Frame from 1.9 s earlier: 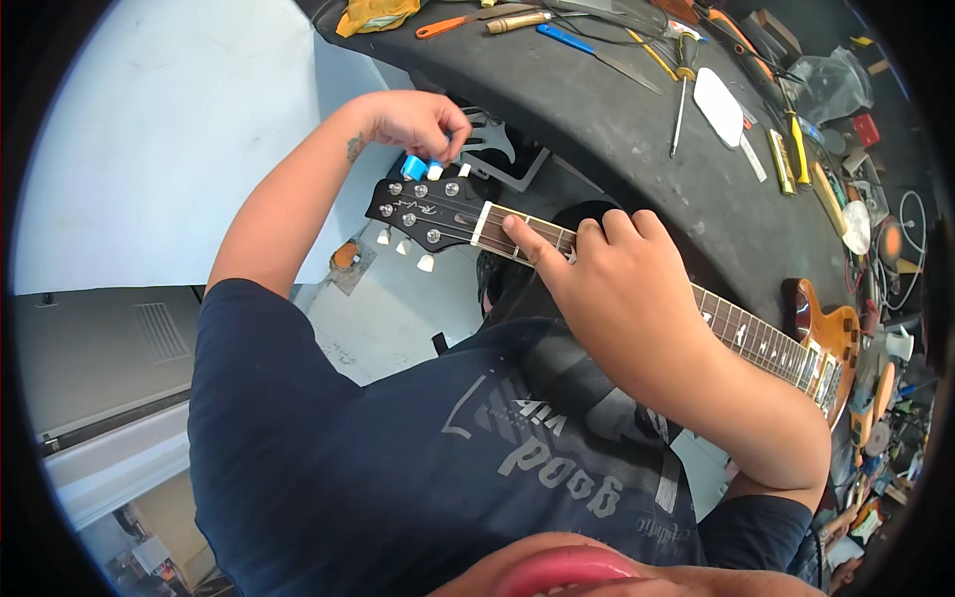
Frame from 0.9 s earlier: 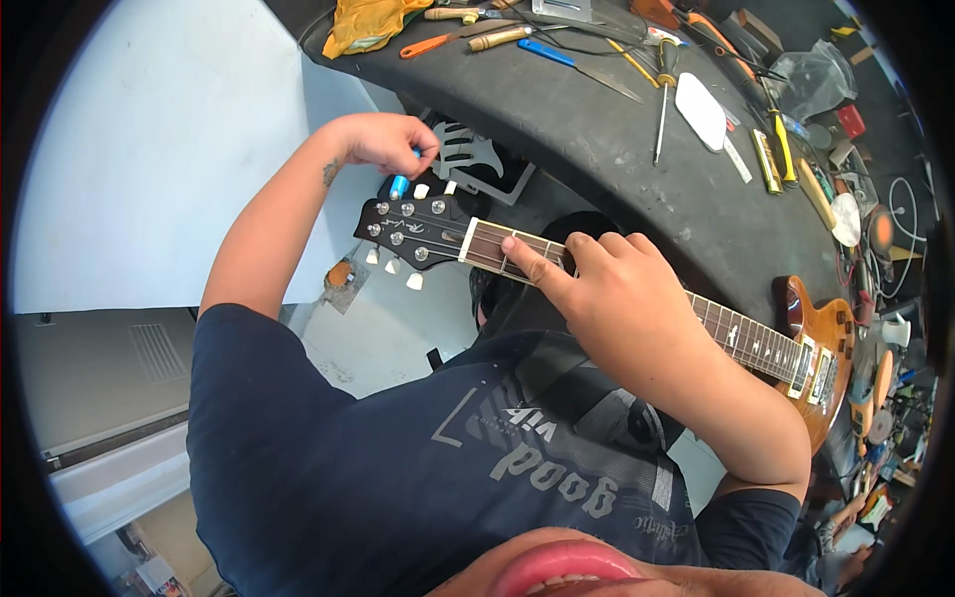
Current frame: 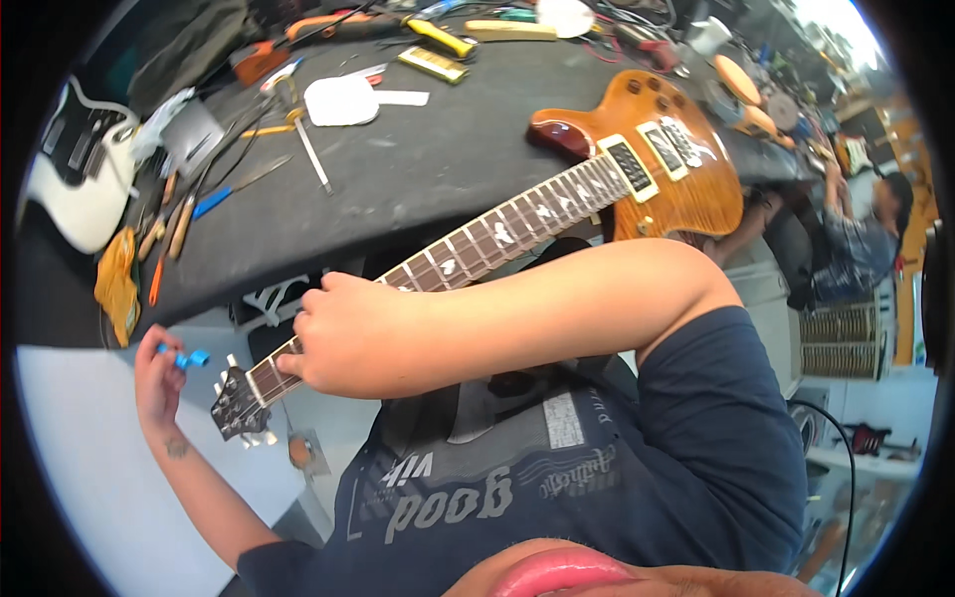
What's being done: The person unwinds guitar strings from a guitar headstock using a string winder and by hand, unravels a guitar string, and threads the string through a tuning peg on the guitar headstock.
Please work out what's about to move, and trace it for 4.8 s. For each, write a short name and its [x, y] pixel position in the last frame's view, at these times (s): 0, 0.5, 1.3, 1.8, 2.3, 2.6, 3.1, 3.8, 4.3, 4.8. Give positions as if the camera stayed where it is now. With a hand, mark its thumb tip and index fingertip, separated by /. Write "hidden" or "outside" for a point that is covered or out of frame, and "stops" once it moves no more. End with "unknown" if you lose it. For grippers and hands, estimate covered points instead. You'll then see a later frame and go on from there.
amber electric guitar: [575, 194] [544, 165] [546, 145] stops
blue string winder: [184, 358] [160, 392] hidden hidden [429, 351] [445, 348] [387, 148] [470, 114] hidden hidden
left hand: [169, 352]/[167, 347] [145, 389]/[142, 380] [474, 393]/[459, 366] [713, 589]/[751, 548] [446, 350]/[440, 340] [458, 364]/[450, 349] [392, 151]/[388, 125] [506, 146]/[480, 121] [797, 285]/[779, 248] [838, 394]/[827, 379]
right hand: [338, 365]/[304, 354] [304, 299]/[301, 292] [830, 522]/[828, 522] [826, 522]/[827, 523] [734, 491]/[744, 464] [830, 471]/[834, 442] [658, 450]/[628, 414] unknown

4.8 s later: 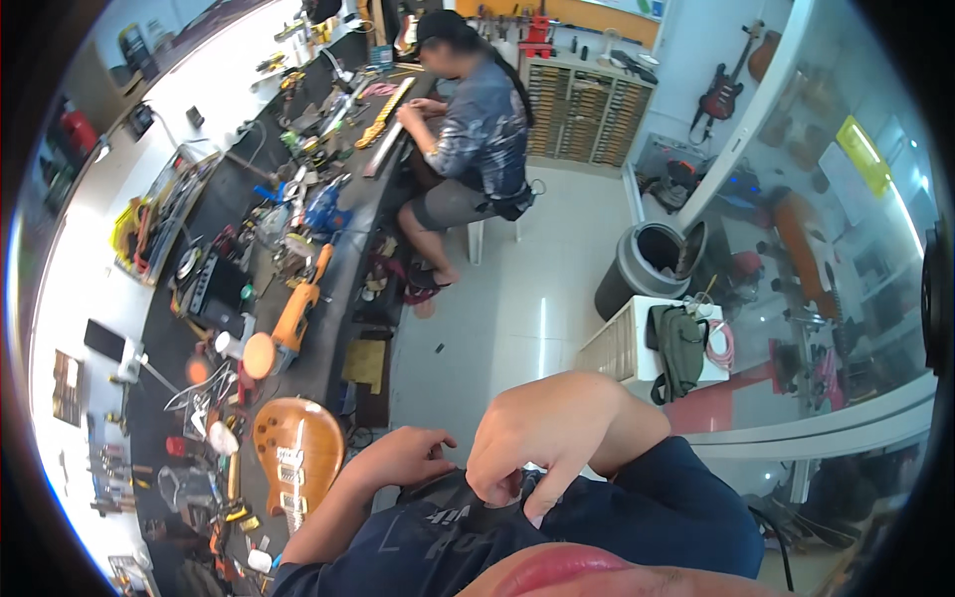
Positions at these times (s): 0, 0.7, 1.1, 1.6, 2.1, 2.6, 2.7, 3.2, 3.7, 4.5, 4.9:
left hand: [450, 462]/[450, 443] [469, 354]/[467, 359] [485, 270]/[478, 274] [507, 247]/[503, 252] [540, 190]/[535, 195] [576, 187]/[571, 194] [575, 186]/[569, 194] [576, 196]/[571, 204] stops
right hand: [533, 517]/[519, 488] [554, 208]/[547, 200] [605, 101]/[597, 97] [604, 93]/[606, 93] [628, 78]/[629, 72] [626, 75]/[625, 72] [625, 74]/[625, 72] [621, 70]/[622, 69] [613, 67]/[617, 64] [615, 69]/[621, 62] [604, 62]/[604, 57]

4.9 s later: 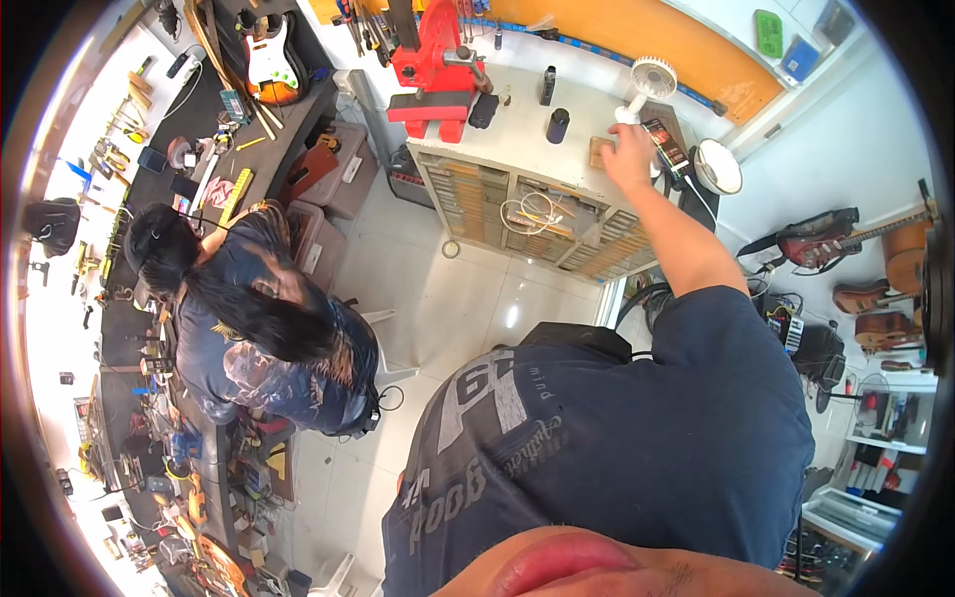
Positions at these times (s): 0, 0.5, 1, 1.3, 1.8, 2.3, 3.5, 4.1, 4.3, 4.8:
left hand: [420, 461]/[418, 462] [423, 463]/[421, 464] [425, 470]/[422, 471] [420, 496]/[416, 493] unknown
right hand: [610, 142]/[615, 129] [548, 213]/[545, 204] [402, 338]/[404, 337] [295, 558]/[302, 554] unknown

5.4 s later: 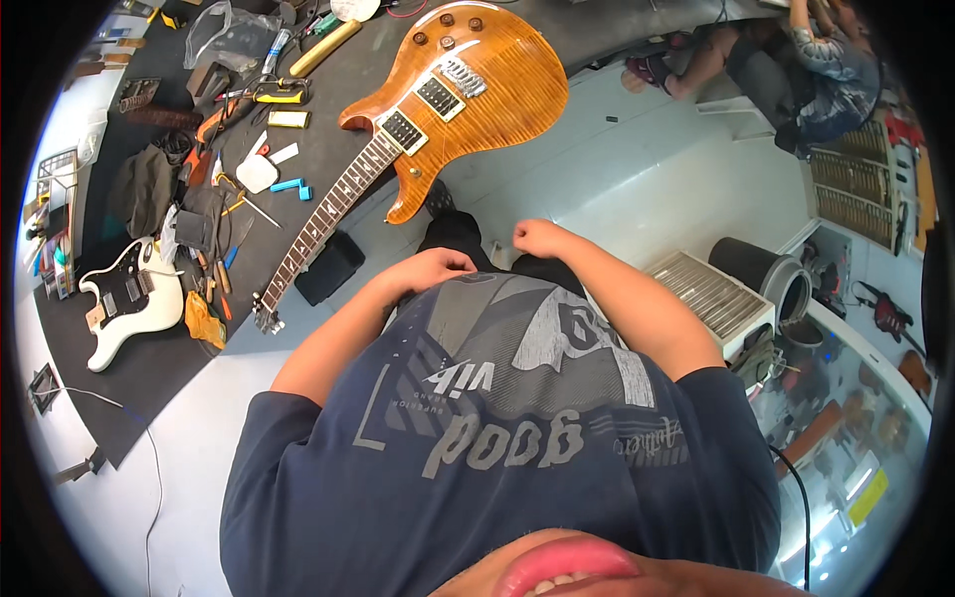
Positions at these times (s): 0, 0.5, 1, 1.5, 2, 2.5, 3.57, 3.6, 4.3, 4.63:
thin metal guitar string: hidden hidden [483, 214] [437, 261] [488, 289] [548, 293] [571, 228] [568, 230] [543, 255] [549, 255]
left hand: [473, 270]/[471, 272] [475, 247]/[473, 243] [466, 219]/[462, 215] [434, 262]/[437, 255] [518, 244]/[527, 218] [565, 267]/[567, 260] [477, 345]/[492, 331] [485, 326]/[497, 316] [526, 257]/[531, 247] [517, 247]/[526, 246]
right hand: [517, 241]/[520, 239] [507, 183]/[516, 161] [521, 167]/[519, 166] [456, 199]/[442, 175] [506, 237]/[493, 199] [541, 249]/[521, 208] [563, 242]/[550, 232] [559, 245]/[546, 234] [584, 284]/[549, 222] [570, 277]/[557, 215]

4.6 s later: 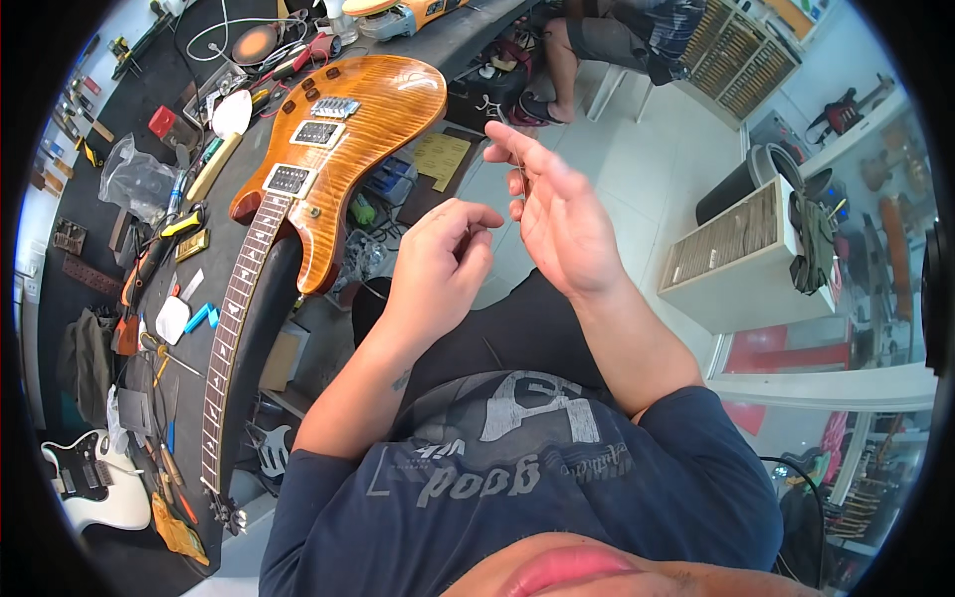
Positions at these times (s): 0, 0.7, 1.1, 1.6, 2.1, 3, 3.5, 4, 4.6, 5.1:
thin metal guitar string: [522, 191] [500, 166] [501, 189] [483, 175] [496, 170] [493, 177] [488, 183] [492, 190] stops
left hand: [481, 231]/[492, 223] [503, 212]/[502, 202] [494, 194]/[493, 197] [480, 176]/[484, 175] [480, 202]/[475, 204] [489, 198]/[490, 199] [478, 199]/[481, 198] [478, 202]/[476, 205] [482, 205]/[482, 195] [477, 210]/[476, 207]
right hand: [559, 149]/[491, 128] [512, 175]/[502, 162] [508, 179]/[506, 171] [491, 197]/[490, 184] [541, 145]/[538, 119] [513, 170]/[511, 161] [517, 169]/[512, 168] [512, 174]/[503, 172] [505, 179]/[502, 182] [511, 181]/[504, 188]

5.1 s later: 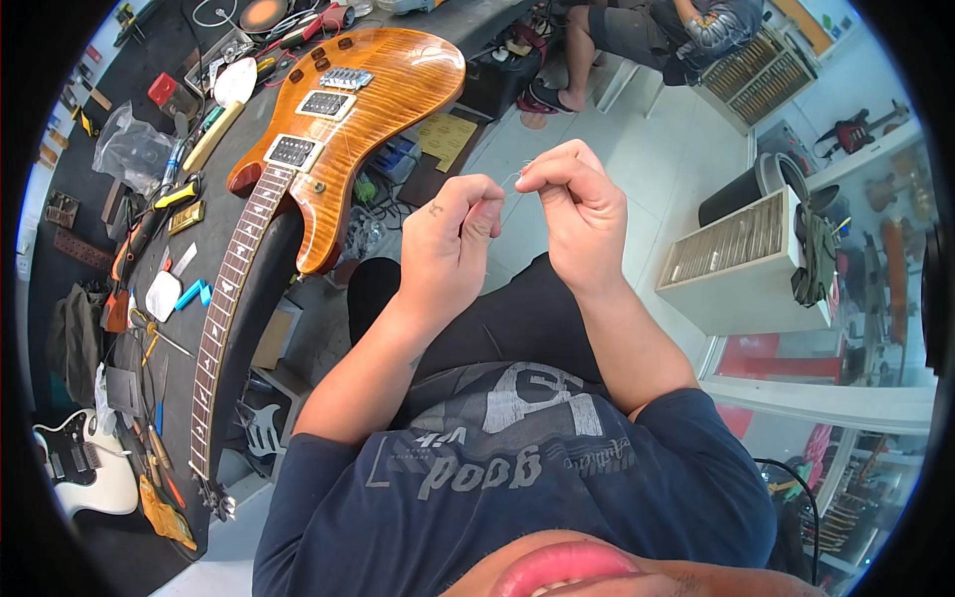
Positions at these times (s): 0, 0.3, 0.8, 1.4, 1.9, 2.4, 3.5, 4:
thin metal guitar string: [512, 176] [513, 176] [508, 180] [500, 183] [499, 182] [502, 183] [480, 200] [495, 174]
left hand: [497, 195]/[496, 192] [491, 210]/[477, 194] [484, 211]/[479, 183] [479, 184]/[490, 175] [476, 188]/[487, 182] [482, 200]/[489, 199] [463, 202]/[456, 194] [388, 207]/[460, 228]
right hand: [535, 168]/[528, 175] [541, 161]/[537, 163] [534, 164]/[536, 155] [523, 172]/[522, 163] [522, 169]/[521, 162] [525, 167]/[525, 157] [507, 196]/[505, 188] [548, 146]/[546, 138]

